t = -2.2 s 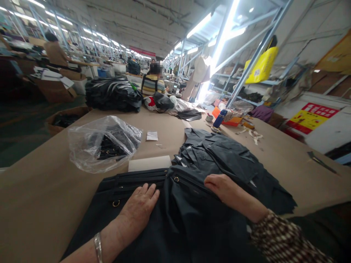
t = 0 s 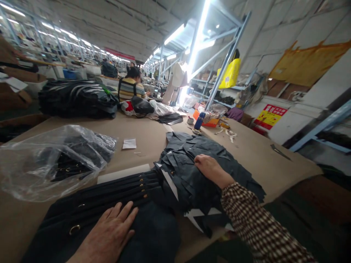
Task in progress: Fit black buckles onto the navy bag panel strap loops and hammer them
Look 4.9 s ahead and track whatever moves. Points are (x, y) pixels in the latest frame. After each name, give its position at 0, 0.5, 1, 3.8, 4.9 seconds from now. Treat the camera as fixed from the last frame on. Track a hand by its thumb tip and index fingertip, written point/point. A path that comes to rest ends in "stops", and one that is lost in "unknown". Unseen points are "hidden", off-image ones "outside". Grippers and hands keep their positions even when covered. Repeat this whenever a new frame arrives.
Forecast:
navy zippered bag panel: (200, 183) (217, 170) (160, 202) outside (117, 243)
left hand: (128, 228)/(138, 211) (125, 222)/(136, 206) (142, 173)/(135, 151) outside (127, 232)/(140, 217)
right hand: (194, 166)/(193, 165) (210, 143)/(207, 146) (174, 164)/(173, 170) (156, 249)/(153, 238) (149, 191)/(150, 191)

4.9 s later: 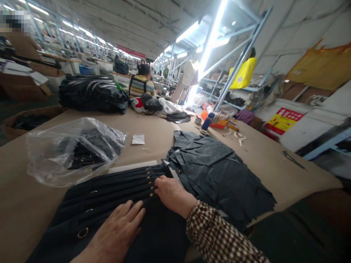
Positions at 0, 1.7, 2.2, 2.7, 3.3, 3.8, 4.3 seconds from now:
navy zippered bag panel: hidden (238, 195) (231, 183) outside outside (127, 240) (129, 220)
right hand: (157, 187)/(158, 187) (234, 172)/(227, 170) (248, 155)/(246, 160) (168, 262)/(157, 241) (160, 194)/(160, 197) (159, 195)/(159, 198) (206, 149)/(198, 148)

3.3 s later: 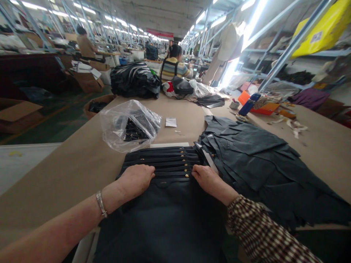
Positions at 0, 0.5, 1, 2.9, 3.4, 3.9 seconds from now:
navy zippered bag panel: (162, 219) (169, 199) (169, 186) stops
navy zippered bag panel: hidden hidden hidden (266, 175) (270, 173) (237, 229)
left hand: (154, 175)/(151, 178) (167, 189)/(179, 184) (172, 189)/(182, 182) (172, 188)/(180, 179) (171, 184)/(178, 178) (207, 231)/(219, 212)
right hand: (194, 172)/(194, 175) (194, 172)/(194, 175) (247, 136)/(236, 134) (267, 145)/(263, 144) (270, 137)/(268, 138) unknown

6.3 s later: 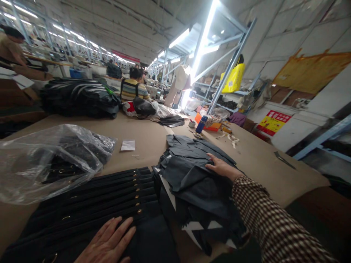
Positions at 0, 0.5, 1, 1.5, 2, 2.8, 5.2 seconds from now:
navy zippered bag panel: (200, 183) (206, 187) (197, 185) (198, 199) (197, 197) outside (121, 245)
right hand: (207, 165)/(205, 157) (231, 197)/(228, 201) (205, 174)/(204, 171) (203, 197)/(201, 200) (203, 183)/(202, 186) outside (214, 184)/(212, 176)

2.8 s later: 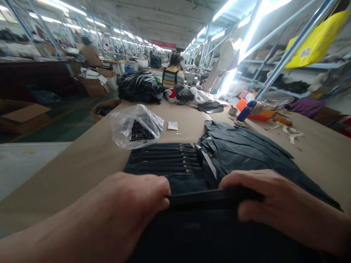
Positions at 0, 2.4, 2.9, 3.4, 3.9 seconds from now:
navy zippered bag panel: (195, 230) (173, 190) stops
navy zippered bag panel: hidden (247, 178) (244, 172) (238, 181) (233, 181)
right hand: (229, 204)/(220, 190) (261, 166)/(260, 159) (264, 147)/(259, 148) (266, 155)/(262, 155) (254, 152)/(254, 148)

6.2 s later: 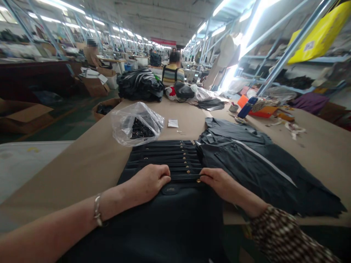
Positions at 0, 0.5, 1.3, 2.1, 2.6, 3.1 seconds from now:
navy zippered bag panel: (165, 223) (160, 216) (169, 196) (169, 196) (169, 196) hidden
navy zippered bag panel: (252, 179) (252, 179) (239, 175) (274, 179) (253, 159) (178, 223)
left hand: (171, 177)/(168, 182) (167, 174)/(163, 176) (178, 196)/(189, 188) (210, 147)/(218, 138) (193, 144)/(189, 148) (173, 187)/(170, 192)
right hand: (200, 176)/(202, 183) (192, 172)/(196, 177) (255, 151)/(254, 149) (242, 122)/(236, 126) unknown

